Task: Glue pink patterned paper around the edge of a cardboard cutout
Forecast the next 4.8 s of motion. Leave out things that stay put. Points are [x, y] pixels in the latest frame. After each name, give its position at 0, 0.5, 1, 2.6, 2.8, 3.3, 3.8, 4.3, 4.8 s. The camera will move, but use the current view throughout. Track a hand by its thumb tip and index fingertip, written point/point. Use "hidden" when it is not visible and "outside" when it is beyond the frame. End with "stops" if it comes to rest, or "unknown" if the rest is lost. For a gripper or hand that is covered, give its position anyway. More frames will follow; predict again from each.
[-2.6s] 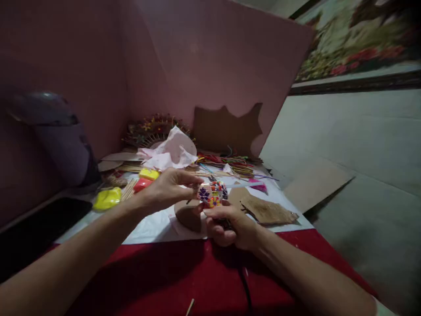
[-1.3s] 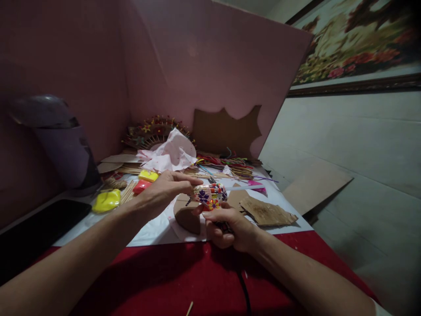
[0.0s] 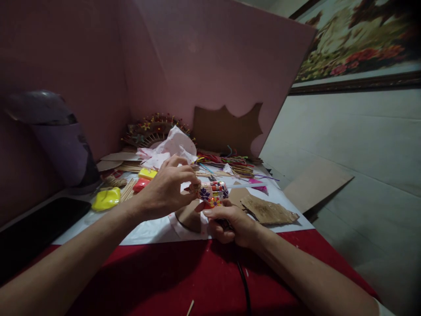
floral patterned hot glue gun: [214, 195] [213, 195] [226, 183] [222, 193] [224, 189] [223, 194] [225, 188] [227, 183] [228, 182]
left hand: [198, 191]/[201, 189] [197, 189]/[201, 191] [195, 170]/[193, 189] [191, 179]/[190, 187] [196, 178]/[195, 180] [200, 183]/[204, 181] [192, 178]/[194, 183] [199, 172]/[197, 173] [194, 172]/[187, 186]
right hand: [205, 213]/[212, 221] [204, 214]/[211, 222] [213, 198]/[211, 201] [206, 206]/[206, 210] [210, 202]/[214, 216] [208, 207]/[202, 199] unknown

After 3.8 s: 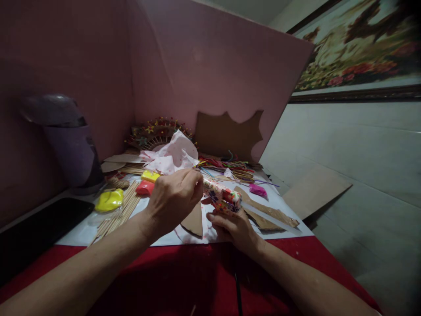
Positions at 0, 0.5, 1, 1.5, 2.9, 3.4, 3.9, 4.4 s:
floral patterned hot glue gun: [227, 192] [229, 187] [230, 187] [231, 186] [234, 184] [233, 185] [230, 186] [235, 184]
left hand: [197, 182]/[197, 187] [203, 176]/[201, 177] [198, 176]/[191, 189] [210, 183]/[207, 189] [239, 287]/[231, 293] unknown

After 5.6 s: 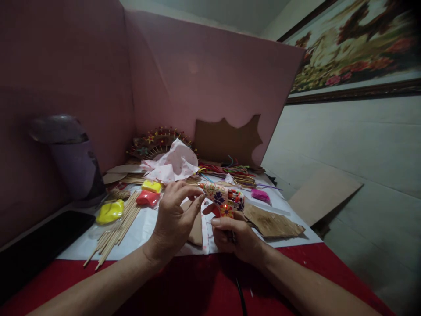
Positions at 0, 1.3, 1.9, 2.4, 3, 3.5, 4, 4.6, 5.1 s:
floral patterned hot glue gun: [225, 201] [227, 198] [228, 193] [218, 197] [194, 171] [214, 190] [215, 198] stops
left hand: [203, 196]/[204, 198] [201, 195]/[196, 204] [216, 208]/[215, 214] [221, 209]/[212, 213] [199, 180]/[193, 177] [212, 194]/[210, 202] [213, 197]/[211, 212] stops
right hand: [213, 220]/[222, 234] [215, 217]/[220, 229] [234, 199]/[211, 210] [224, 210]/[199, 220] [214, 201]/[215, 188] [223, 177]/[216, 186] [223, 191]/[215, 190] [223, 187]/[217, 190] [226, 187]/[223, 193]

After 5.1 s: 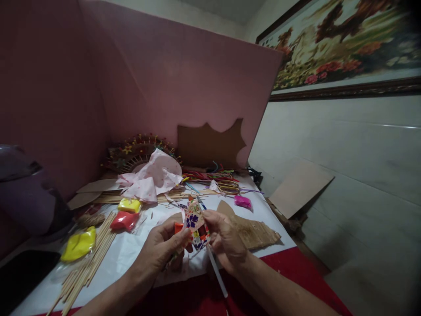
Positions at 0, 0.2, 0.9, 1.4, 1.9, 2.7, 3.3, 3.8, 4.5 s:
floral patterned hot glue gun: [195, 226] [194, 230] [196, 230] [199, 233] stops
left hand: [190, 227]/[190, 237] [189, 230]/[189, 239] [192, 230]/[191, 241] [198, 234]/[194, 245] [198, 235]/[195, 245] [198, 236]/[194, 248] [198, 238]/[194, 248] [197, 233]/[194, 247] [196, 232]/[192, 246]
right hand: [202, 214]/[200, 220] [203, 217]/[201, 222] [204, 215]/[202, 223] [202, 214]/[203, 228] [201, 214]/[203, 229] [199, 216]/[203, 231] [200, 217]/[202, 231] [201, 215]/[200, 230] [198, 217]/[196, 228]

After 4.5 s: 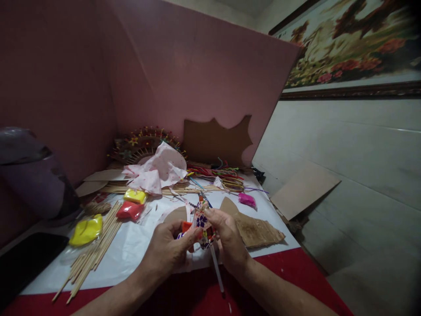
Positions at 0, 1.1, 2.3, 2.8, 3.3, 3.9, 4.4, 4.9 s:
floral patterned hot glue gun: [203, 226] [203, 227] [204, 226] [206, 227] [200, 219] [184, 220] [173, 201] [175, 196]
left hand: [202, 225]/[197, 239] [204, 230]/[201, 240] [201, 226]/[197, 239] [205, 230]/[201, 241] [196, 217]/[195, 235] [182, 217]/[185, 230] [168, 197]/[176, 211] [178, 205]/[180, 206]
right hand: [205, 210]/[201, 221] [201, 212]/[203, 222] [209, 209]/[207, 223] [209, 206]/[211, 223] [223, 198]/[221, 193] [219, 203]/[217, 224] [192, 278]/[217, 294] [192, 246]/[189, 267]

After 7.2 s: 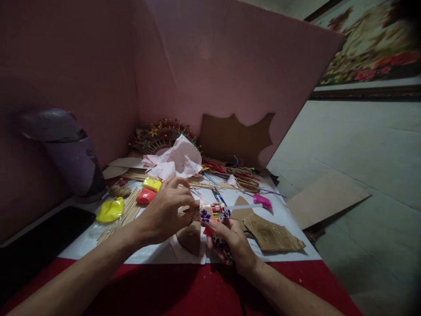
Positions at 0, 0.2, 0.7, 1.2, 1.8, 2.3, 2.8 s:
left hand: [193, 208]/[199, 212] [194, 213]/[202, 208] [193, 210]/[201, 213] [193, 211]/[200, 217] [193, 210]/[196, 210] [188, 214]/[191, 217] [193, 204]/[195, 208]
right hand: [210, 219]/[210, 241] [212, 217]/[210, 238] [211, 217]/[208, 232] [210, 219]/[205, 233] [212, 218]/[205, 231] [206, 225]/[203, 240] [215, 219]/[213, 240]

